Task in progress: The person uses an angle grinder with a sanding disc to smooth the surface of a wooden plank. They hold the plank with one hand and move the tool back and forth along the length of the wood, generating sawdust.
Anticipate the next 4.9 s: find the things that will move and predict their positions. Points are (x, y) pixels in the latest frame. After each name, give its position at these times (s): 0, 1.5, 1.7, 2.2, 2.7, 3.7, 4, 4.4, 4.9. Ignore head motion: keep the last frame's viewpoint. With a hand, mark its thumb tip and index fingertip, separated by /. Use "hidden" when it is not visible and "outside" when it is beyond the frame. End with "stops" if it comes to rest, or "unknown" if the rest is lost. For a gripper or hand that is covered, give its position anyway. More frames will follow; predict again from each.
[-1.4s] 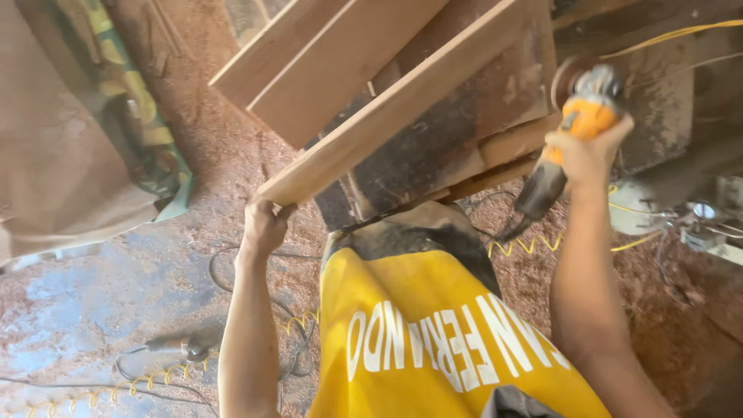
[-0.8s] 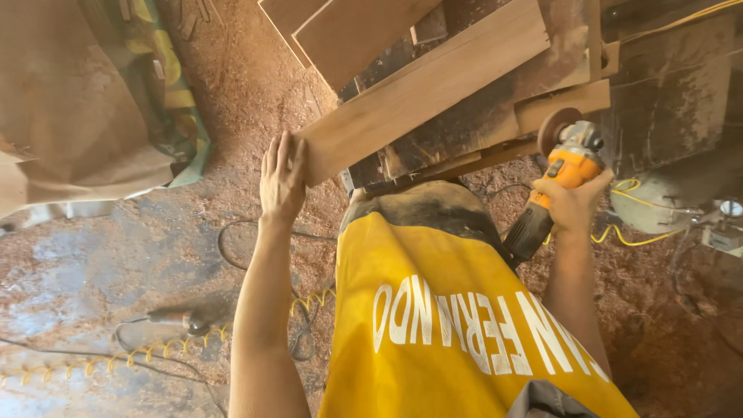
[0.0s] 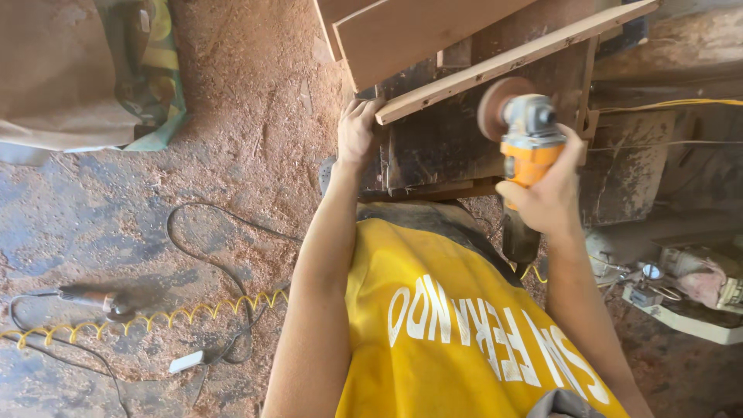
orange angle grinder: (526, 163) (677, 69) (704, 49) (521, 136) (418, 166) outside (614, 133) (412, 174) (539, 141)
wooden plank with holes in its edge: (517, 58) (524, 69) (522, 72) (526, 75) (517, 84) (530, 88) (530, 80) (491, 83) (494, 88)
left hand: (382, 118)/(383, 102) (387, 140)/(399, 119) (387, 140)/(400, 120) (382, 135)/(388, 121) (380, 140)/(384, 113) (394, 150)/(401, 131) (380, 138)/(392, 118) (368, 136)/(372, 117) (373, 134)/(378, 116)
right hand: (503, 181)/(556, 130) (654, 76)/(724, 38) (673, 60)/outside (505, 152)/(551, 94) (421, 198)/(442, 134) (718, 67)/outside (586, 154)/(654, 102) (424, 205)/(433, 139) (523, 169)/(560, 111)

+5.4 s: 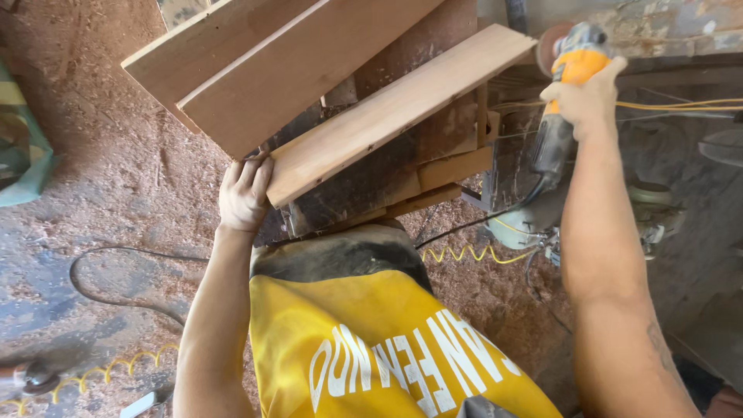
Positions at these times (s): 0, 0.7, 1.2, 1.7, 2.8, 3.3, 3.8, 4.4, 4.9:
orange angle grinder: (571, 84) (338, 166) (342, 146) (516, 94) (438, 118) (415, 120) (405, 108) (433, 91) (444, 119)
wooden plank with holes in its edge: (397, 111) (396, 53) (421, 36) (383, 75) outside outside outside stops
light brown wooden plank: (308, 67) (308, 67) (308, 67) (308, 67) (308, 67) (308, 67) (308, 67) outside (309, 60)
left hand: (265, 175)/(270, 156) (252, 135)/(244, 124) (266, 116)/(263, 100) (237, 163)/(237, 156) (27, 9)/outside outside outside outside (247, 114)/(252, 88)
right hand: (549, 96)/(605, 61) (336, 199)/(365, 132) (342, 182)/(365, 112) (491, 109)/(550, 61) (425, 106)/(460, 89) (399, 111)/(439, 98) (387, 103)/(423, 88) (414, 91)/(430, 69) (427, 122)/(440, 107)

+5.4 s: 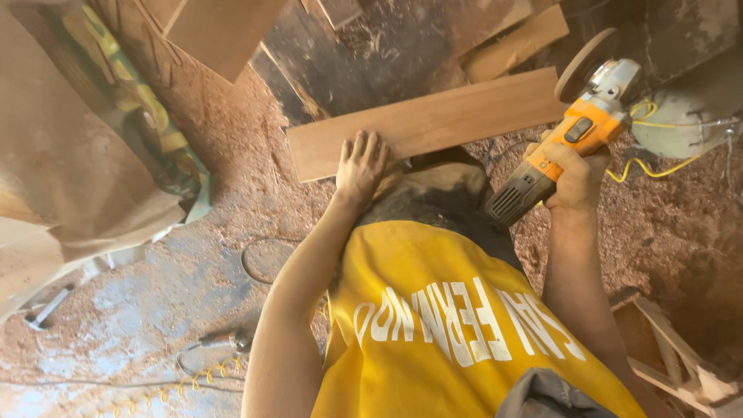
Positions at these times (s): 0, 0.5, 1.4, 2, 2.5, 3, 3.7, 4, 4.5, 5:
orange angle grinder: (572, 136) (565, 169) (548, 175) (471, 150) (528, 113) (570, 99) (390, 109) (349, 144) (459, 94) (505, 100)
light brown wooden plank: (427, 123) (390, 142) (426, 135) (440, 117) (420, 124) (428, 126) (383, 92) (384, 92) (385, 109) (404, 92)
left hand: (388, 169)/(383, 143) (326, 159)/(331, 155) (380, 179)/(355, 132) (404, 163)/(372, 123) (380, 181)/(351, 144) (371, 190)/(342, 157) (335, 181)/(288, 150) (336, 180)/(289, 149) (332, 198)/(311, 155) (326, 200)/(324, 160)
right hand: (554, 146)/(567, 124) (544, 180)/(561, 150) (530, 190)/(543, 165) (457, 168)/(482, 135) (507, 134)/(538, 109) (543, 111)/(580, 90) (386, 144)/(413, 106) (365, 172)/(378, 134) (448, 118)/(483, 80) (496, 66)/(499, 72)

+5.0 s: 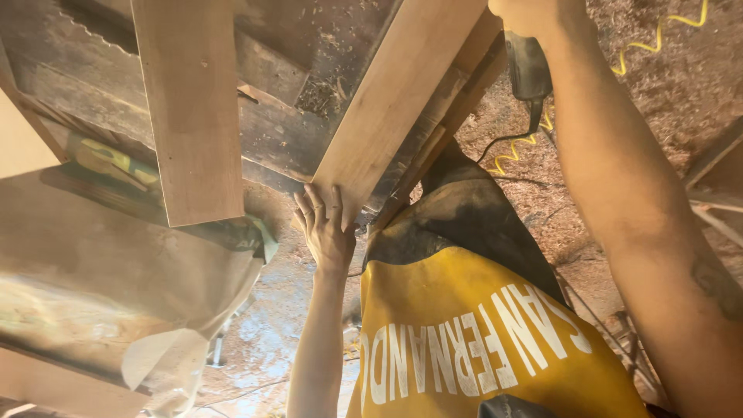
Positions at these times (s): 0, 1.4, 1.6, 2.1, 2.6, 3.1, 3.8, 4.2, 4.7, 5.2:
orange angle grinder: (522, 46) (474, 22) (508, 16) (406, 152) (529, 18) (449, 47) (401, 106) outside (465, 114) (462, 135)
light brown wooden plank: (392, 99) (375, 97) (383, 95) (355, 89) (373, 96) (373, 81) (385, 76) (398, 89) (430, 93) (439, 110)
left hand: (352, 222)/(336, 186) (351, 222)/(339, 183) (352, 223)/(341, 184) (352, 219)/(337, 186) (349, 217)/(338, 189) (351, 214)/(339, 185) (350, 211)/(340, 181) (356, 206)/(352, 178) (373, 208)/(324, 181) (370, 215)/(326, 182)
right hand: (499, 8)/(506, 13) (474, 59)/outside (490, 24)/outside (430, 174)/(437, 134) (503, 34)/outside (460, 86)/(480, 25) (432, 125)/(433, 73) outside (464, 143)/(481, 95) (459, 165)/(478, 117)

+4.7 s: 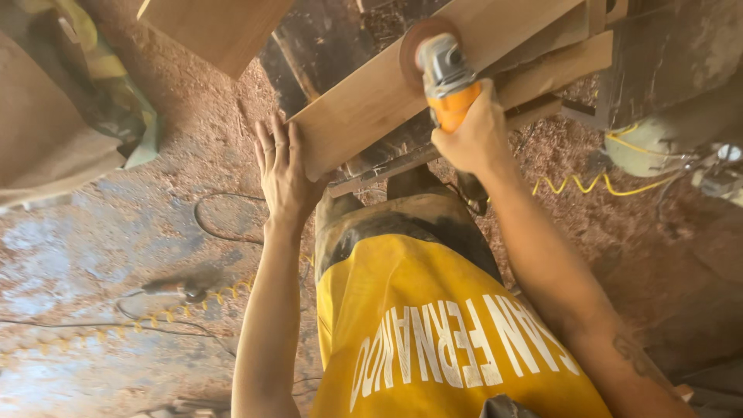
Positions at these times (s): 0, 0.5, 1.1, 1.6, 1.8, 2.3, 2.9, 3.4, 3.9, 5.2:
orange angle grinder: (450, 98) (440, 118) (607, 35) (423, 122) (420, 129) (436, 135) (560, 79) (516, 81) (424, 122) (599, 77)
light brown wooden plank: (424, 67) (428, 86) (444, 82) (440, 71) (437, 64) (427, 76) (437, 68) (406, 66) (418, 64) outside
left hand: (330, 168)/(289, 121) (325, 176)/(290, 123) (332, 173)/(305, 119) (320, 175)/(303, 112) (319, 172)/(303, 111) (312, 171)/(295, 113) (324, 173)/(304, 116) (342, 184)/(299, 132) (345, 190)/(301, 143) (390, 22)/outside
right hand: (442, 126)/(469, 85) (430, 147)/(459, 105) (571, 48)/(612, 19) (416, 150)/(443, 117) (418, 158)/(444, 122) (427, 164)/(459, 129) (534, 99)/(589, 59) (494, 110)/(536, 65) (438, 153)/(456, 109) (582, 84)/(591, 59)

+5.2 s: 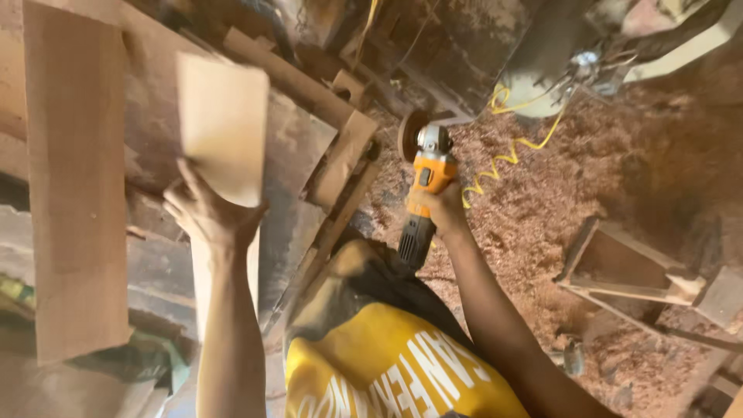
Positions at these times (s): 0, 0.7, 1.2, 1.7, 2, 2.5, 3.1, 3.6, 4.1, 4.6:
orange angle grinder: (427, 183) (375, 195) (338, 196) (379, 177) (420, 145) (366, 170) (373, 155) (354, 148) (297, 183) (303, 157)
light brown wooden plank: (224, 192) (237, 211) (278, 204) (299, 203) (310, 200) (307, 202) (298, 202) (282, 184) (260, 178) (256, 178)
left hand: (255, 199)/(171, 155) (218, 251)/(229, 254) (258, 273)/(206, 245) (278, 277)/(244, 244) (280, 278)/(250, 247) (279, 277)/(251, 250) (273, 278)/(245, 253) (264, 278)/(228, 256) (254, 275)/(213, 262) (256, 270)/(214, 261)
right hand: (415, 193)/(418, 172) (363, 208)/(363, 184) (336, 222)/(348, 186) (374, 201)/(389, 165) (400, 162)/(422, 133) (363, 195)/(380, 161) (363, 175)/(385, 141) (352, 173)/(373, 133) (314, 201)/(323, 158) (314, 178)/(327, 138)

